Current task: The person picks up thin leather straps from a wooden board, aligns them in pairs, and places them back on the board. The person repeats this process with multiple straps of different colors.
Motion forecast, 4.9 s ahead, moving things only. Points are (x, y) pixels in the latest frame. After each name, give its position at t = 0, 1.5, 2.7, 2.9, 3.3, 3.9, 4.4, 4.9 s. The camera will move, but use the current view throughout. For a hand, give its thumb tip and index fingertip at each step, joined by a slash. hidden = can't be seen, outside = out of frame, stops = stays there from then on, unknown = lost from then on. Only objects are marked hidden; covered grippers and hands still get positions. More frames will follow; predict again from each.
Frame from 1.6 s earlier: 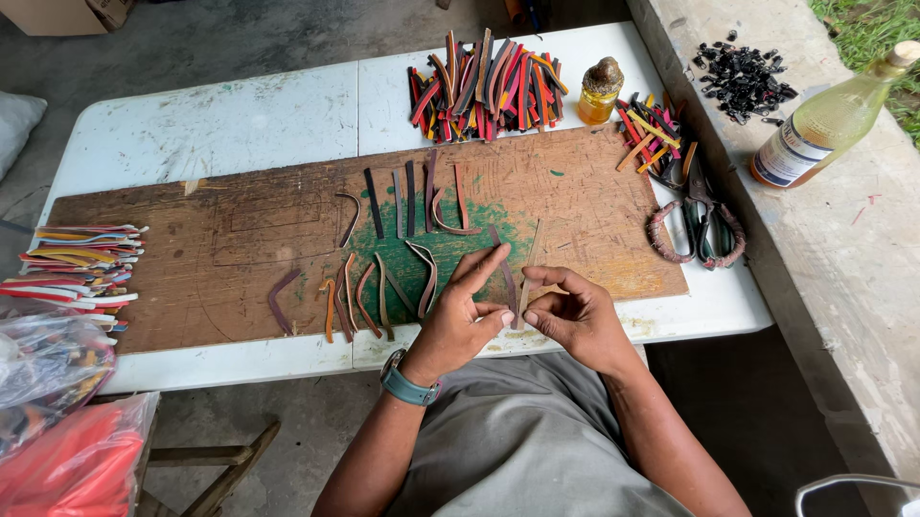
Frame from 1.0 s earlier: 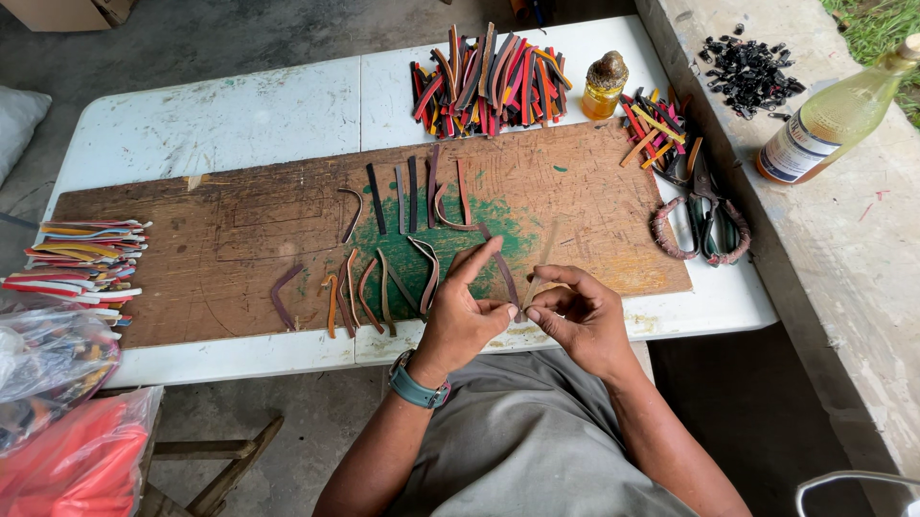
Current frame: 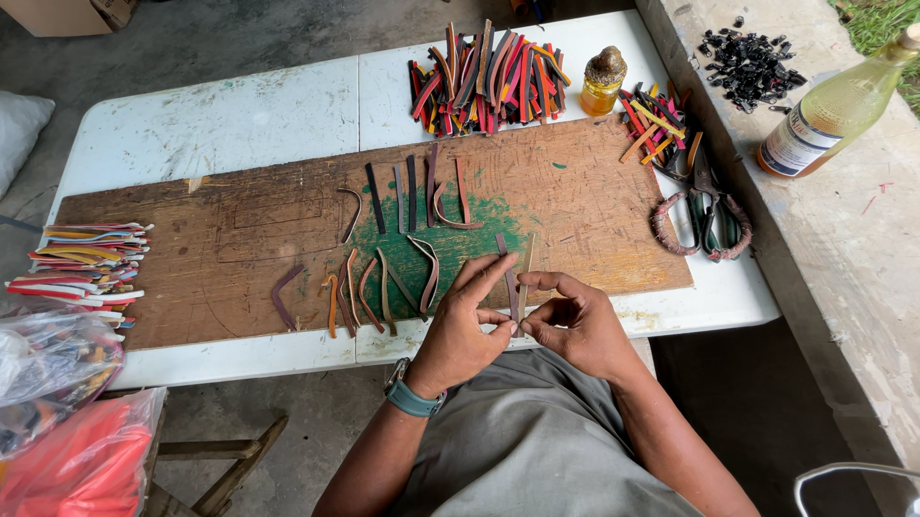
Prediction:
dark brown leather strap: (510, 283) (506, 277) (515, 298) (519, 304) (518, 311) (519, 324) (522, 326) (519, 332)
tan leather strap: (526, 281) (525, 271) (525, 297) (529, 300) (525, 310) (526, 324) (528, 326) (524, 332)
left hand: (513, 321)/(519, 251) (506, 300)/(496, 241) (512, 306)/(522, 261) (518, 310)/(528, 267) (514, 298)/(524, 265) (515, 301)/(527, 272) (518, 304)/(530, 273) (516, 293)/(520, 269)
right hand: (528, 329)/(521, 282) (529, 305)/(540, 279) (529, 311)/(539, 281) (531, 311)/(538, 272) (531, 311)/(540, 278) (535, 307)/(541, 270) (532, 310)/(535, 274) (537, 299)/(534, 276)

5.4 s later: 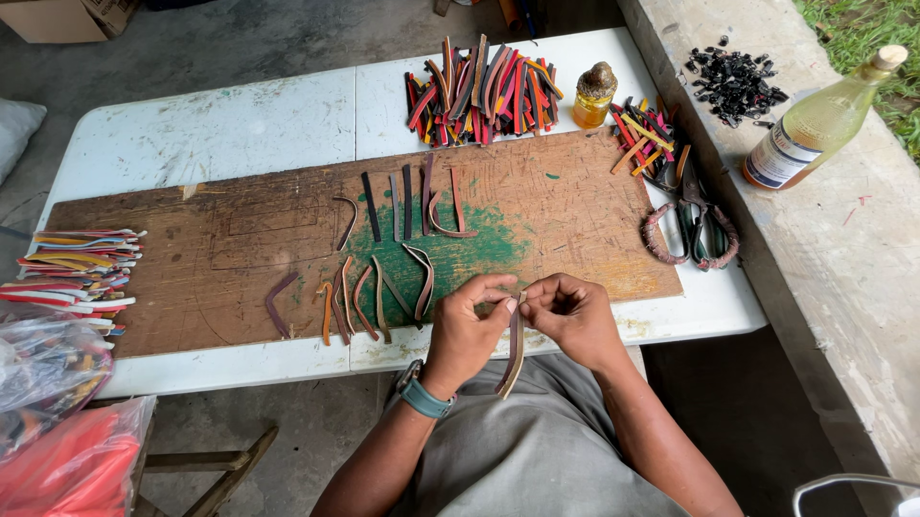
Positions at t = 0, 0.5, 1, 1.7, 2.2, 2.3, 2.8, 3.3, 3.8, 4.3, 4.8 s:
dark brown leather strap: (513, 346) (522, 346) (536, 324) (544, 283) (538, 286) (536, 289) (508, 253) (491, 259) (497, 265) (476, 258) (514, 273)
tan leather strap: (519, 346) (527, 346) (541, 325) (548, 284) (542, 287) (541, 289) (511, 251) (494, 256) (500, 262) (479, 255) (518, 272)
left hand: (513, 301)/(513, 276) (516, 305)/(505, 279) (524, 281)/(511, 262) (536, 281)/(524, 258) (530, 284)/(510, 267) (531, 280)/(509, 269) (526, 277)/(508, 253) (520, 275)/(509, 267) (511, 271)/(501, 263) (495, 266)/(485, 262) (517, 280)/(506, 271)
right hand: (529, 307)/(529, 297) (534, 302)/(532, 303) (541, 296)/(542, 295) (558, 282)/(559, 265) (552, 284)/(556, 264) (539, 283)/(548, 266) (525, 286)/(524, 275) (526, 295)/(520, 280) (520, 300)/(525, 288) (566, 294)/(564, 305) (532, 296)/(536, 288)

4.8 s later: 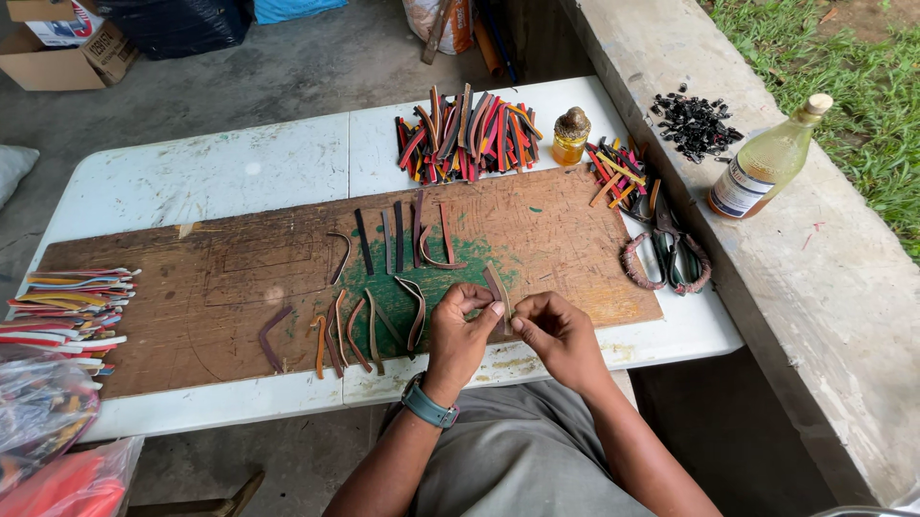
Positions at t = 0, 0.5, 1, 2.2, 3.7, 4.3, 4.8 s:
dark brown leather strap: (497, 299) (500, 292) (489, 291) (501, 320) (484, 301) (495, 279) (435, 137)
tan leather strap: (502, 297) (503, 292) (491, 291) (504, 318) (489, 299) (499, 279) (438, 137)
left hand: (501, 305)/(490, 297) (499, 306)/(488, 300) (487, 301)/(477, 293) (487, 315)/(481, 306) (490, 315)/(490, 313) (493, 287)/(488, 282) (440, 150)/(443, 149)
right hand: (516, 320)/(519, 312) (508, 330)/(510, 321) (508, 340)/(514, 332) (520, 348)/(526, 322) (543, 312)/(547, 336) (535, 304)/(533, 293) (565, 317)/(567, 309)

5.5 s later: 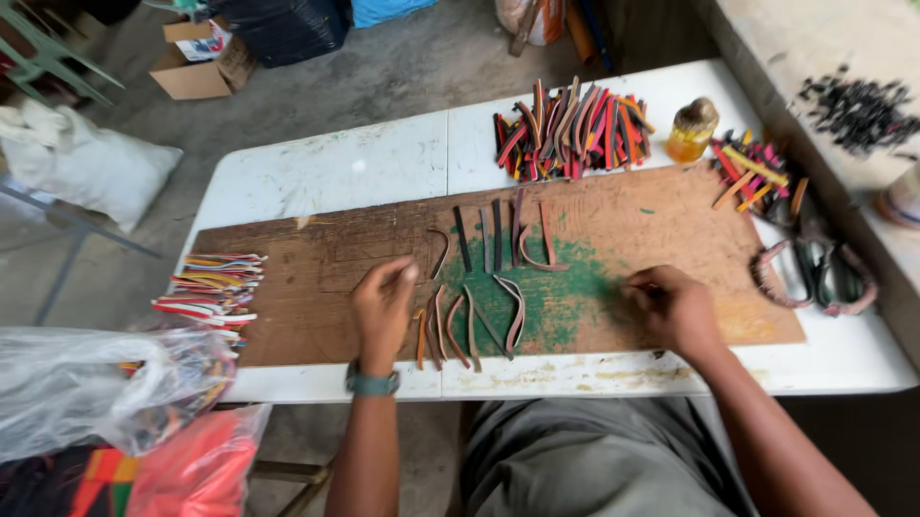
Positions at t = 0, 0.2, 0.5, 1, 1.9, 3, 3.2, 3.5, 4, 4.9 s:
reddish leather strap: (548, 233) (548, 233) (584, 249) (662, 293) (658, 311) (579, 340) stops
orange leather strap: (421, 337) (421, 337) (421, 337) (435, 328) (409, 306) (484, 314) (479, 308) (471, 313) (542, 316) (668, 354)
black leather strap: (463, 238) (463, 238) (463, 238) (463, 238) (463, 238) (463, 238) (463, 238) (495, 233) (613, 308) (681, 349)
left hand: (412, 272)/(410, 264) (379, 306)/(377, 299) (387, 304)/(383, 297) (429, 322)/(421, 317) (413, 308)/(412, 303) (493, 337)/(478, 277) (490, 331)/(473, 269) (478, 333)/(463, 271) (543, 337)/(544, 281) (664, 381)/(681, 312)
right hand: (637, 291)/(634, 283) (602, 266)/(587, 258) (604, 263)/(579, 254) (671, 280)/(669, 270) (655, 316)/(654, 298) (575, 297)/(576, 286) (528, 275)/(512, 268) (510, 267)/(493, 261) (618, 280)/(615, 258) (683, 329)/(678, 303)

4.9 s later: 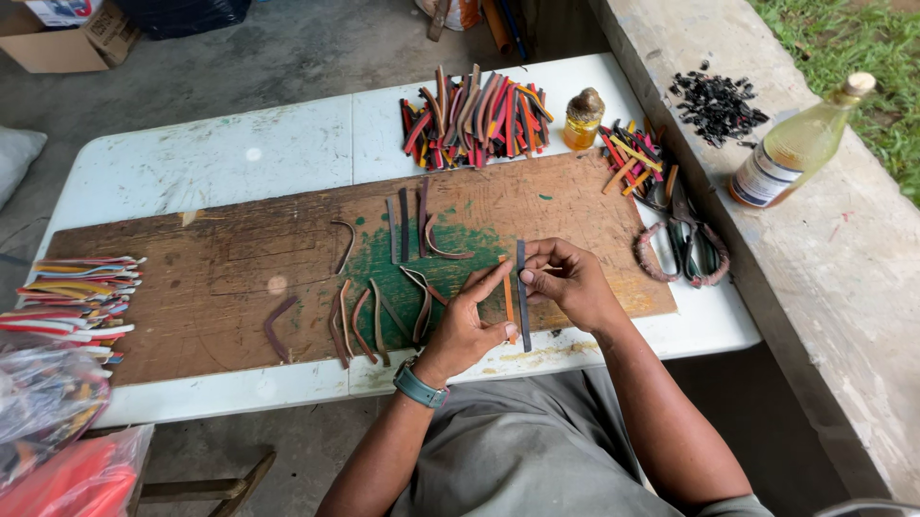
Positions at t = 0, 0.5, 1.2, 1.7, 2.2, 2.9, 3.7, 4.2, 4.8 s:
reddish leather strap: (443, 299) (443, 299) (443, 299) (443, 299) (443, 299) (443, 299) (453, 317) (442, 309) (442, 309)
orange leather strap: (509, 302) (360, 301) (311, 250) (295, 264) stops
black leather strap: (522, 294) (505, 272) (529, 284) (532, 261) stops
left hand: (515, 327)/(514, 261) (369, 317)/(354, 269) (314, 261)/(301, 242) (285, 317)/(278, 308) (304, 327)/(299, 316) (380, 322)/(374, 310) (428, 305)/(431, 307) (299, 295)/(295, 280) (309, 324)/(305, 316)
right hand: (528, 275)/(522, 253) (524, 283)/(514, 256) (532, 283)/(522, 262) (541, 263)/(538, 250) (542, 280)/(535, 250) (543, 273)/(539, 241) (544, 274)/(537, 244) (545, 275)/(537, 249) (537, 284)/(532, 251)

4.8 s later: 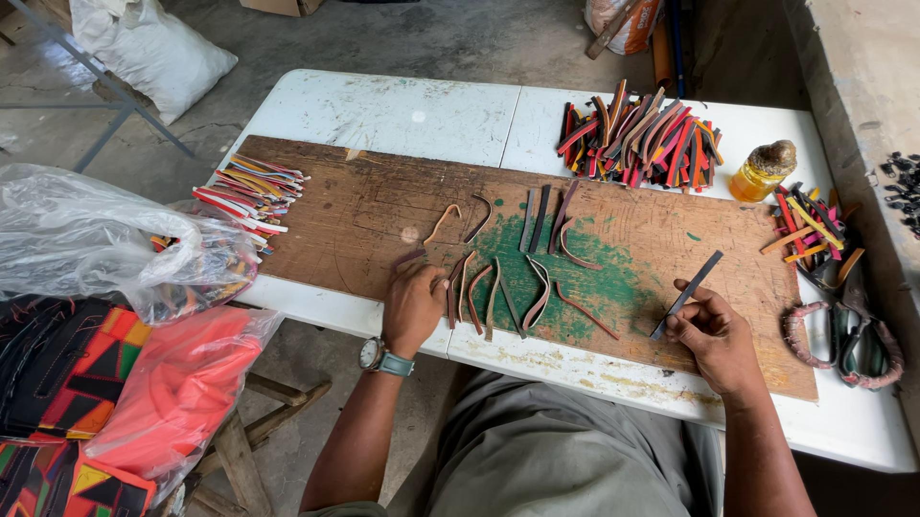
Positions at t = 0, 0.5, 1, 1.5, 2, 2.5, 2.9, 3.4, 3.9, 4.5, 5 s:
black leather strap: (686, 294) (687, 297) (690, 300) (690, 295) (626, 315) (625, 314) (655, 301) (654, 320) (670, 314) stops
reddish-brown leather strap: (470, 297) (470, 297) (493, 299) (521, 290) (639, 312) (643, 315) (633, 328) (671, 314) (695, 313) stops
left hand: (442, 279)/(441, 271) (477, 283)/(469, 273) (488, 277)/(482, 276) (522, 272)/(519, 264) (606, 325)/(626, 276) (610, 333)/(631, 281) (619, 358)/(633, 311) (632, 346)/(664, 289) (640, 353)/(664, 279) (640, 353)/(664, 279) (640, 348)/(656, 274)
right hand: (672, 322)/(677, 287) (674, 325)/(678, 290) (676, 326)/(680, 291) (677, 321)/(680, 287) (627, 346)/(627, 299) (628, 344)/(628, 298) (651, 330)/(650, 293) (645, 360)/(651, 304) (650, 368)/(663, 299) stops

